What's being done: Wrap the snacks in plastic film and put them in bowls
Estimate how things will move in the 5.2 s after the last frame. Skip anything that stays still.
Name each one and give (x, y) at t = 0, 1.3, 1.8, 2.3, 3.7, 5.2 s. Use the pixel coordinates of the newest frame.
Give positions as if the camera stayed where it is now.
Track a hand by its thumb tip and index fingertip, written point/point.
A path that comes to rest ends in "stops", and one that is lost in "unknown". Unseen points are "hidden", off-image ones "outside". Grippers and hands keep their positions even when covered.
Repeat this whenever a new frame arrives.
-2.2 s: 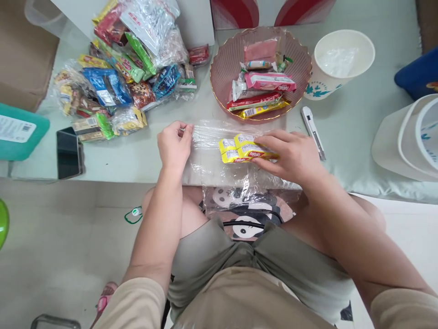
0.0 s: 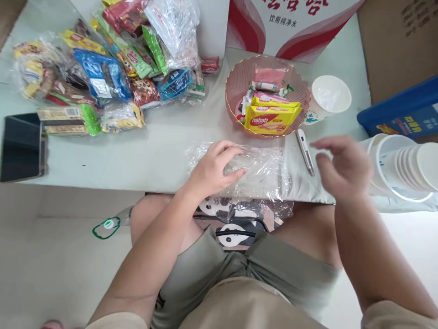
clear plastic film: (246, 174) (275, 179) (269, 167) (264, 160) (271, 163) (264, 173)
left hand: (242, 168)/(243, 156) (233, 150)/(230, 137) (226, 137)/(219, 136) (220, 131)/(211, 130) (235, 149)/(223, 136) (225, 163)/(221, 147)
right hand: (319, 153)/(309, 143) (336, 161)/(336, 162) unknown

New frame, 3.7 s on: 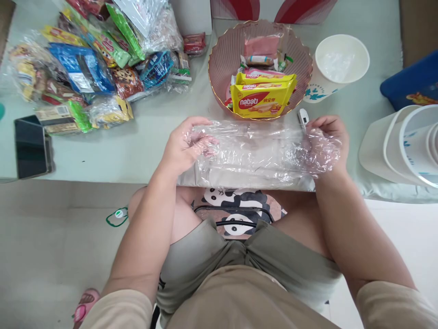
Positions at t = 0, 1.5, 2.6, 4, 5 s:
clear plastic film: (259, 151) (255, 162) (226, 162) (251, 171) (252, 164)
left hand: (217, 137)/(206, 124) (211, 153)/(209, 135) (194, 127)/(195, 108) (223, 144)/(230, 153) (237, 158)/(241, 153)
right hand: (301, 129)/(315, 129) (302, 132)/(306, 121) (248, 163)/(250, 162) (282, 147)/(284, 148) (264, 154)/(264, 156)

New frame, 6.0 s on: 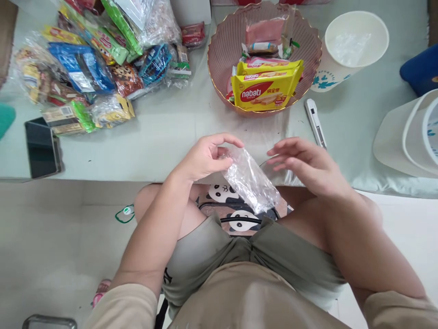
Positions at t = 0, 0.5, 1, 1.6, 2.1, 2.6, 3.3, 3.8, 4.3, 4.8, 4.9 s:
clear plastic film: (251, 181) (261, 162) (257, 161) outside (348, 45) (346, 46) stops
white snack packs: (140, 11) (140, 11) (140, 11) (140, 11) (140, 11) (140, 11) (140, 11) (140, 11) outside (180, 13) (205, 93)
clear plastic film: (140, 11) (140, 11) (140, 11) (140, 11) (140, 11) (140, 11) (140, 11) (140, 11) outside (180, 13) (205, 93)
left hand: (235, 164)/(241, 151) (258, 164)/(256, 169) (256, 159)/(252, 156) (357, 30)/outside (329, 41)/(335, 54) (318, 67)/(334, 65) (269, 87)/(271, 51) (175, 81)/(164, 104) (146, 84)/(152, 90) (138, 64)/(171, 84) (137, 62)/(186, 89)
right hand: (275, 163)/(271, 151) (260, 162)/(264, 162) (262, 162)/(261, 163) (352, 104)/(348, 103) (369, 95)/(360, 97) (365, 95)/(357, 102) (319, 110)/(320, 115) (283, 131)/(283, 135) (127, 25)/outside (190, 98)/(146, 54) (205, 131)/(164, 107)

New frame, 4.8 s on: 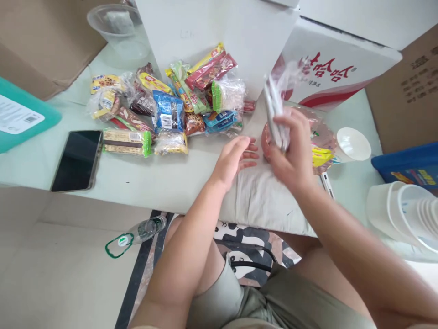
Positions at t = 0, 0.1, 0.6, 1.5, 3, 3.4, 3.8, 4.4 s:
white utility knife: (327, 186) (327, 186) (327, 186) (328, 185) (314, 245) (346, 212) (346, 188) (354, 191)
white snack packs: (277, 111) (273, 154) (280, 194) (286, 196) (276, 190) (269, 182) (287, 202) (279, 199)
clear plastic film: (277, 111) (273, 154) (280, 194) (287, 196) (277, 190) (270, 182) (290, 203) (280, 198)
left hand: (249, 133)/(256, 145) (253, 134)/(268, 152) (292, 194)/(285, 175) (285, 200)/(287, 186) (279, 189)/(277, 185) (273, 185)/(260, 179) (285, 203)/(279, 194) (251, 182)/(257, 185)
right hand: (272, 158)/(269, 135) (274, 182)/(265, 165) (285, 202)/(297, 183) (323, 189)/(323, 186) (293, 245)/(295, 243) (328, 208)/(332, 205) (344, 198)/(337, 180) (311, 209)/(307, 192)

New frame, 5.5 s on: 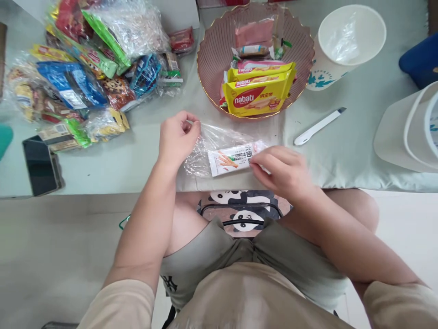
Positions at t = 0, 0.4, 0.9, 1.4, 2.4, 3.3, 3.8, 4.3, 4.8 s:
white snack packs: (234, 158) (234, 152) (234, 152) (234, 152) (237, 160) (247, 158) (314, 108) (245, 52) (245, 52)
clear plastic film: (220, 146) (227, 142) (238, 144) (234, 143) (226, 171) (236, 168) stops
left hand: (198, 125)/(198, 126) (196, 124)/(191, 123) (216, 150)/(212, 142) (216, 168)/(210, 177) (216, 153)/(222, 153) (222, 173)/(228, 143) stops
right hand: (259, 158)/(254, 161) (303, 134)/(291, 132) (272, 145)/(267, 147) (268, 167)/(256, 164) (255, 164)/(250, 150) (261, 168)/(252, 148) (317, 132)/(321, 93) (283, 32)/(282, 18) (261, 162)/(260, 139)

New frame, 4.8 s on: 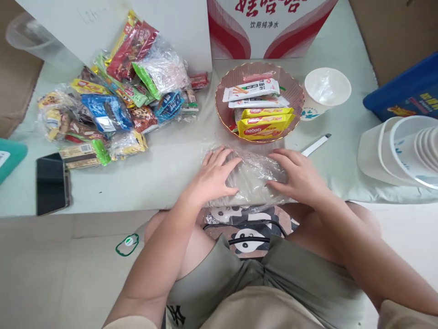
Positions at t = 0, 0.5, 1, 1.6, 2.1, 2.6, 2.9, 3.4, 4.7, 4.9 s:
clear plastic film: (250, 181) (255, 173) (254, 171) (266, 163) (265, 164) (270, 170) (261, 167) (259, 174) (274, 166) (277, 173)
left hand: (235, 189)/(240, 161) (222, 154)/(210, 133) (213, 135)/(201, 140) (226, 156)/(219, 155) (219, 149)/(213, 147) (208, 147)/(209, 146) (211, 144)/(214, 140) (221, 167)/(219, 136) (251, 168)/(237, 148) (254, 195)/(246, 170)
right hand: (270, 178)/(268, 158) (308, 160)/(297, 161) (282, 169)/(289, 154) (307, 152)/(314, 145) (310, 149)/(313, 151) (335, 145)/(321, 157) (296, 158)/(305, 149) (313, 158)/(318, 146) (288, 180)/(302, 143) (306, 186)/(321, 169)

